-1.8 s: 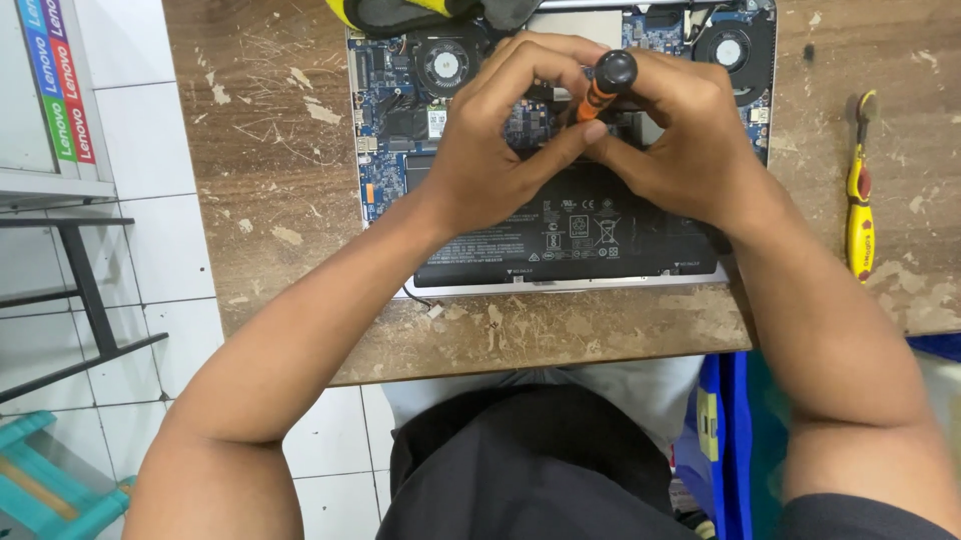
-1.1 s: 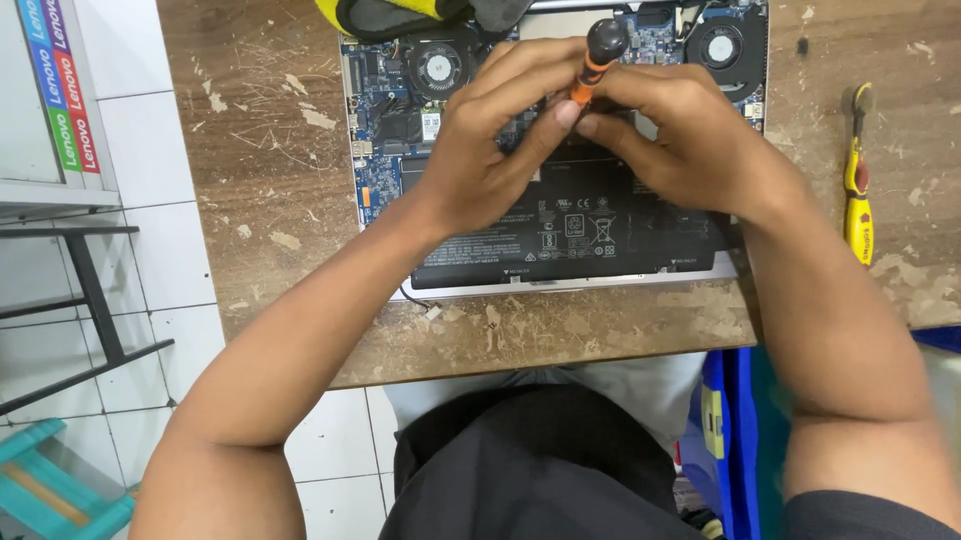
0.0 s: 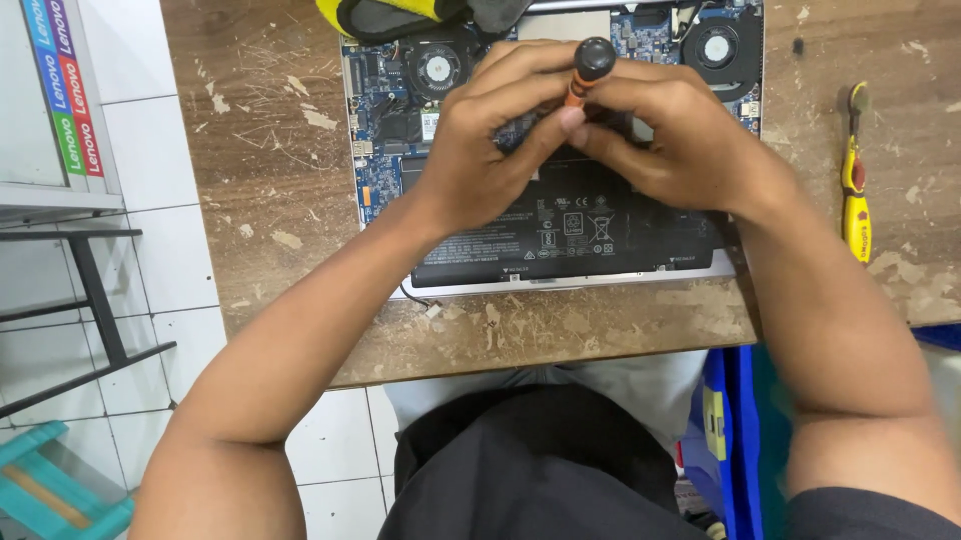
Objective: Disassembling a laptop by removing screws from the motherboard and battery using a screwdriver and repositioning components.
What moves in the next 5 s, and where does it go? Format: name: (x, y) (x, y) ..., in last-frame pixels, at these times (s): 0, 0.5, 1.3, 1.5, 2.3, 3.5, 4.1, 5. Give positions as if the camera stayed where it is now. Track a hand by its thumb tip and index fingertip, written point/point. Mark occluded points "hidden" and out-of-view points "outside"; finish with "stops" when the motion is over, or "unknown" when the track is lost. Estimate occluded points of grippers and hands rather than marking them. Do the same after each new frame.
left hand: (578, 110)/(596, 82) (580, 111)/(600, 87) (590, 121)/(579, 100) (568, 99)/(591, 79) (589, 125)/(593, 54) (572, 108)/(606, 69) stops
right hand: (566, 129)/(559, 114) (568, 126)/(575, 127) (559, 121)/(567, 113) (565, 130)/(571, 115) (566, 125)/(568, 108) (569, 132)/(554, 107) (568, 130)/(558, 125) (568, 121)/(556, 95)

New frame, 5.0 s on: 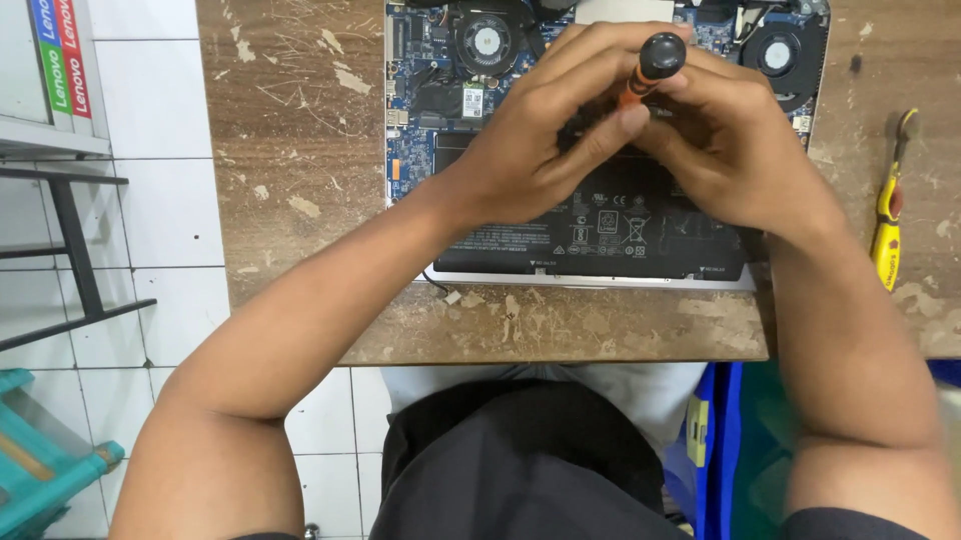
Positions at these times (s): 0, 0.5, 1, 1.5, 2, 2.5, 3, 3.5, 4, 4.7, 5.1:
orange and black screwdriver: (637, 87) (632, 95) (633, 92) (623, 86) (638, 85) (637, 93) (639, 96) (629, 86) (624, 74) (627, 104) (615, 105)
left hand: (647, 110)/(684, 64) (644, 112)/(678, 55) (642, 113)/(681, 62) (645, 115)/(679, 56) (641, 111)/(677, 53) (636, 104)/(675, 65) (645, 107)/(682, 67) (644, 103)/(681, 58) (634, 91)/(671, 55) (652, 123)/(619, 118) (654, 129)/(596, 118)
right hand: (623, 116)/(615, 87) (619, 121)/(606, 91) (619, 118)/(614, 99) (626, 104)/(615, 86) (622, 109)/(621, 99) (619, 113)/(620, 97) (624, 114)/(636, 115) (620, 111)/(611, 92) (630, 99)/(613, 75) (609, 111)/(625, 105) (590, 133)/(611, 99)

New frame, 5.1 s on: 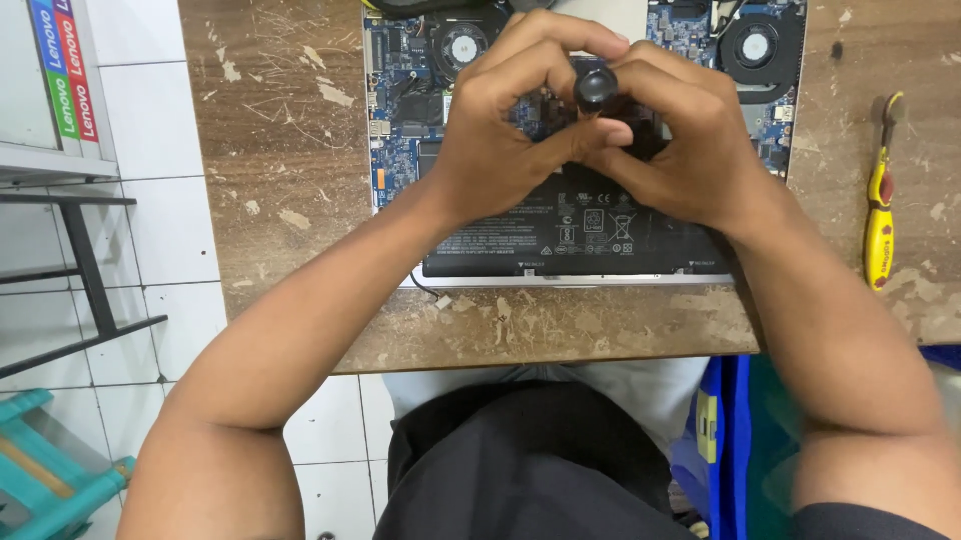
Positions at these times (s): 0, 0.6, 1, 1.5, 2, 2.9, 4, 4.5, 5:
orange and black screwdriver: (589, 105) (669, 35) (675, 44) (675, 41) (658, 38) (650, 55) (608, 74) (522, 81) (483, 82)
left hand: (625, 127)/(569, 118) (568, 85)/(577, 76) (621, 123)/(603, 117) (621, 113)/(603, 121) (622, 116)/(606, 120) (633, 143)/(606, 89) (617, 149)/(606, 112) (558, 149)/(541, 112) (531, 160)/(509, 98)
right hand: (568, 133)/(587, 99) (663, 47)/(679, 6) (688, 28)/(704, 6) (683, 24)/(699, 25) (632, 60)/(666, 51) (604, 101)/(653, 65) unknown

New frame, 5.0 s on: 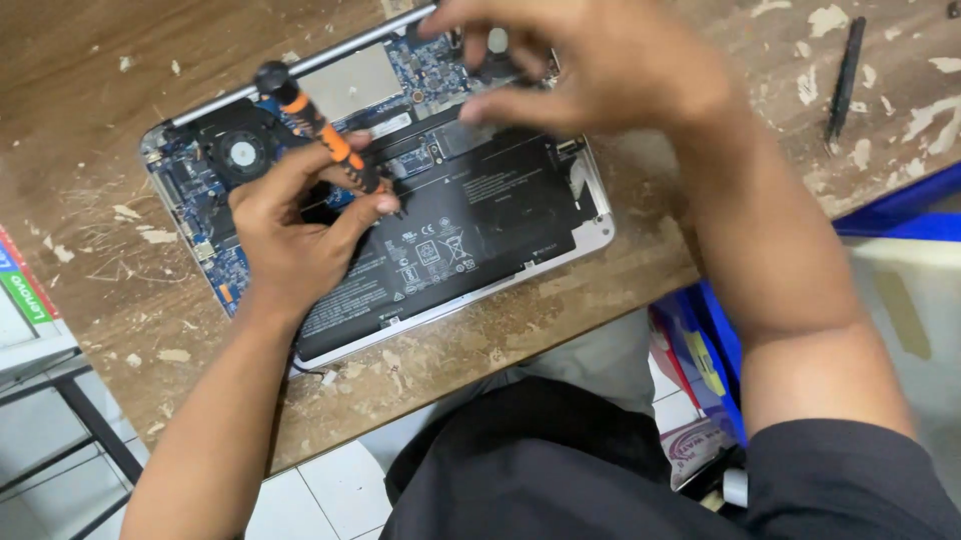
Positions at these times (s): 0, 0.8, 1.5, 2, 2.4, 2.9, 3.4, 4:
orange and black screwdriver: (330, 141) (467, 135) (547, 88) (538, 93) (535, 94) (532, 100) stops
left hand: (401, 196)/(360, 148) (487, 188)/(461, 120) (508, 223)/(504, 136) (494, 223)/(500, 143) (491, 225)/(494, 145) stops
right hand: (453, 153)/(419, 71) (477, 203)/(485, 124) (512, 130)/(533, 87) (505, 135)/(524, 96) (504, 137)/(523, 94) (495, 149)/(526, 98) (488, 150)/(524, 110) (484, 147)/(525, 108)

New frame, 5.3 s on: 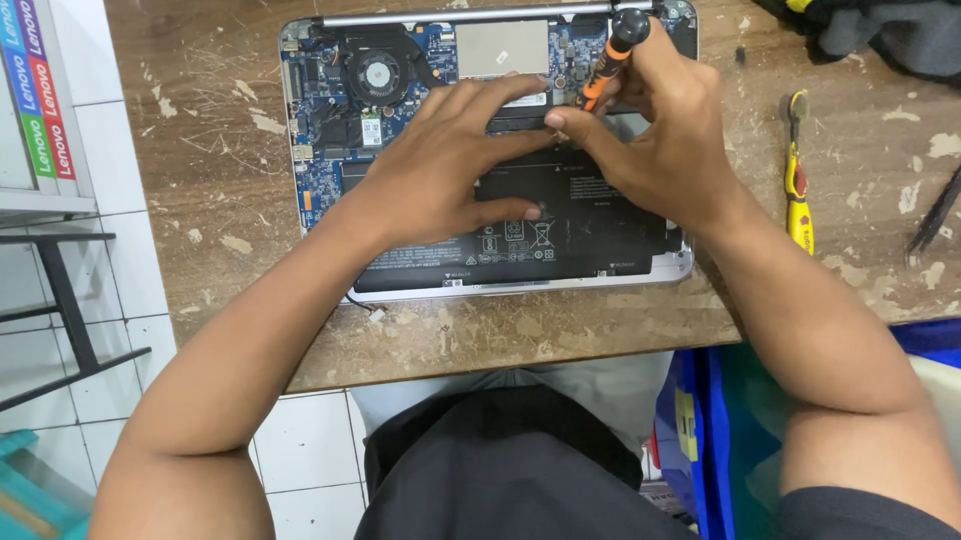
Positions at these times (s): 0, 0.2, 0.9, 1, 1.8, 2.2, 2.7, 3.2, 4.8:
orange and black screwdriver: (601, 79) (599, 83) (596, 93) (597, 92) (612, 85) (609, 75) (603, 94) (603, 106) (588, 116)
left hand: (537, 216)/(552, 143) (537, 216)/(552, 145) (539, 218)/(550, 142) (537, 218)/(551, 137) (625, 66)/(642, 50) (600, 91)/(642, 48) (622, 114)/(629, 65) (637, 119)/(639, 76) (514, 39)/(520, 48)
right hand: (545, 109)/(597, 88) (545, 112)/(596, 88) (545, 123)/(597, 111) (547, 128)/(588, 107) (574, 142)/(574, 117) (575, 128)/(552, 104) (579, 127)/(584, 106) (579, 119)/(614, 113) (549, 156)/(599, 83)

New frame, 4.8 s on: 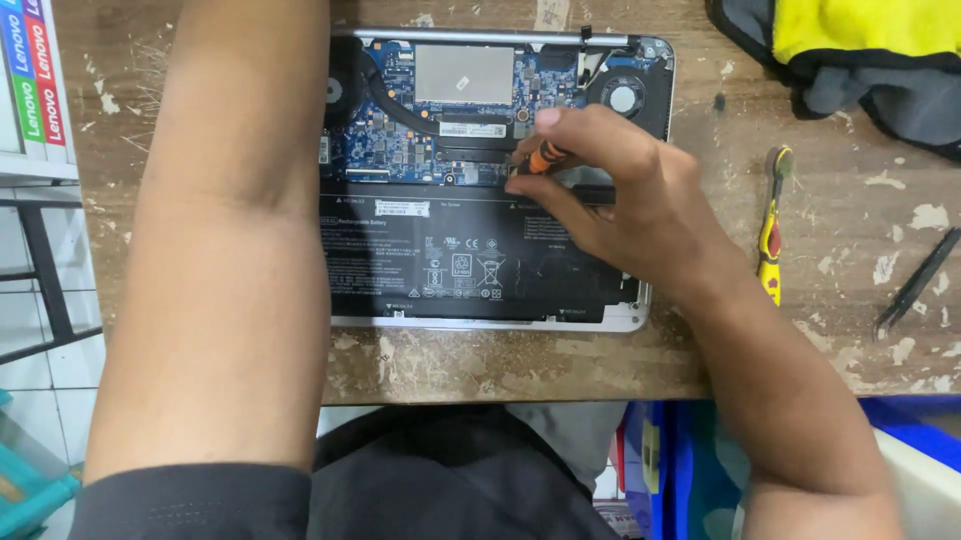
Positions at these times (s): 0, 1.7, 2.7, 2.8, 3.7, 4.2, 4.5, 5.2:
orange and black screwdriver: (547, 154) (540, 134) (552, 123) (557, 126) (540, 131) (553, 142) (555, 128) (562, 132)
right hand: (511, 186)/(551, 126) (513, 169)/(542, 102) (523, 167)/(553, 81) (524, 158)/(560, 75) (551, 143)/(573, 76) (524, 156)/(540, 142) (548, 157)/(541, 133) (543, 161)/(541, 146)

